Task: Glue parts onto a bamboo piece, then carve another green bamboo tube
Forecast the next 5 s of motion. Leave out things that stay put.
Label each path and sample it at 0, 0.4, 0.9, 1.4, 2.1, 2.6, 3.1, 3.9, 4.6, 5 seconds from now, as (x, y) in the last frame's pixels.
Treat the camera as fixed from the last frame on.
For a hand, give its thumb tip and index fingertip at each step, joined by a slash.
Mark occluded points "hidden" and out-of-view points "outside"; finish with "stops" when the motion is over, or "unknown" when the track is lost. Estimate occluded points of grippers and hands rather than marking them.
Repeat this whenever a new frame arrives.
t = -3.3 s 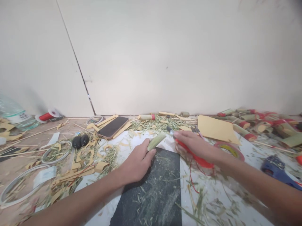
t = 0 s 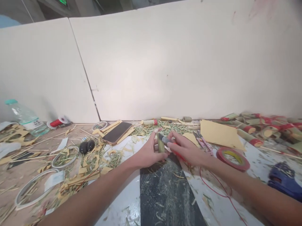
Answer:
red utility knife: (178, 151) (176, 155) (184, 145) (179, 154) (176, 153) (176, 153) (174, 157) (174, 155) (175, 157) (179, 150)
left hand: (172, 156)/(164, 132) (169, 158)/(164, 135) (168, 163)/(166, 140) (168, 159)/(169, 143) (163, 152)/(160, 146) (163, 154)/(160, 149) (164, 159)/(161, 152) (163, 155)/(160, 152) (167, 157)/(165, 154) (167, 156)/(162, 157)
right hand: (168, 143)/(171, 144) (167, 152)/(173, 159) (173, 143)/(180, 148) (167, 150)/(175, 153) (164, 151)/(172, 155) (167, 149)/(176, 155) (166, 154)/(173, 157) (165, 156)/(172, 158) (165, 156)/(173, 161) (170, 146)/(178, 151)

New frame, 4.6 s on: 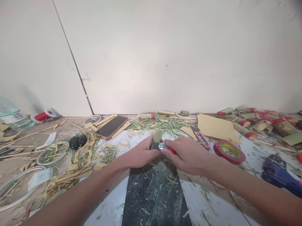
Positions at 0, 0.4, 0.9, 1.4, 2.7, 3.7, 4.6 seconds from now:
red utility knife: (173, 151) (177, 143) (173, 153) (176, 151) stops
right hand: (163, 150)/(171, 155) (168, 140)/(176, 145) (162, 153)/(171, 158) (167, 148)/(177, 155) (165, 150)/(174, 155) (168, 146)/(177, 150) (169, 146)/(179, 152)

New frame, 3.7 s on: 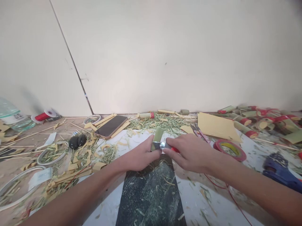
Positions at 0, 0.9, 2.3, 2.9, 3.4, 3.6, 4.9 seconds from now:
red utility knife: (175, 149) (176, 148) (175, 151) (176, 150) (184, 138) (175, 151) (189, 129)
black cutting mat: (150, 191) (150, 191) (150, 191) (144, 193) (140, 194) (140, 194) (135, 195)
left hand: (162, 152)/(162, 149) (163, 152)/(162, 150) (160, 150)/(162, 150) (162, 154)/(163, 149) (162, 153)/(163, 148) (160, 153)/(161, 149) (163, 155)/(160, 158)
right hand: (167, 145)/(176, 149) (168, 145)/(178, 151) (165, 148)/(177, 155) (169, 148)/(180, 156) (174, 136)/(185, 142) (165, 152)/(175, 157) (175, 128)/(185, 136)

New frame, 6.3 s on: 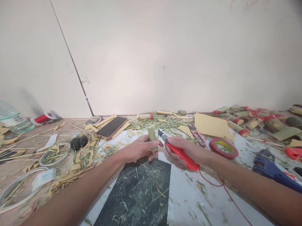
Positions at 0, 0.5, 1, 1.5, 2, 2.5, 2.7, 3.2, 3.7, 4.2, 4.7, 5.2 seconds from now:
red utility knife: (179, 153) (178, 159) (178, 157) (176, 156) (176, 158) (175, 158) (176, 157) (176, 158) (176, 156) (174, 154) stops
black cutting mat: (137, 193) (133, 194) (132, 191) (132, 191) (132, 191) (132, 191) (132, 191) (132, 191) (132, 191) (134, 189) (131, 194) (130, 195)
left hand: (161, 142)/(160, 146) (162, 144)/(154, 147) (163, 143)/(151, 146) (162, 140)/(150, 146) (163, 148)/(150, 147) (163, 145)/(149, 147) (162, 147)/(150, 147) (162, 146)/(149, 147) (162, 140)/(151, 147) (158, 145)/(155, 145) (163, 149)/(156, 151) (164, 150)/(155, 153)
right hand: (166, 139)/(176, 156) (163, 144)/(176, 163) (164, 142)/(177, 162) (164, 140)/(173, 157) (161, 145)/(175, 163) (162, 142)/(173, 160) (161, 145)/(174, 162) (162, 144)/(175, 164) (164, 138)/(173, 156) (163, 144)/(174, 159) stops

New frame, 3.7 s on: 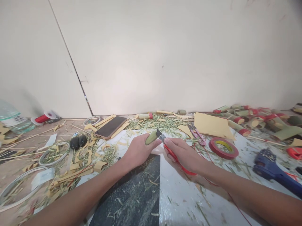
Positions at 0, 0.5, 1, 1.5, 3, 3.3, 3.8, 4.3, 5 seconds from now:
short green bamboo tube: (152, 137) (150, 139) (150, 143) stops
red utility knife: (174, 155) (172, 154) (171, 156) (170, 155) (169, 158) (169, 160) (169, 162) (171, 153) (172, 154)
black cutting mat: (130, 191) (130, 188) (127, 194) (127, 195) (129, 197) stops
left hand: (160, 139)/(150, 146) (156, 145)/(153, 145) (161, 148)/(154, 150) (162, 149)/(153, 152) (166, 155)/(151, 157) (166, 158)/(153, 157) (163, 162)/(156, 159) (165, 148)/(152, 151) (162, 155)/(160, 141)
right hand: (162, 138)/(171, 156) (161, 143)/(172, 159) (161, 145)/(173, 158) (160, 145)/(171, 157) (158, 147)/(171, 160) (158, 149)/(170, 162) (158, 152)/(170, 164) (162, 138)/(171, 154) (161, 144)/(173, 158)

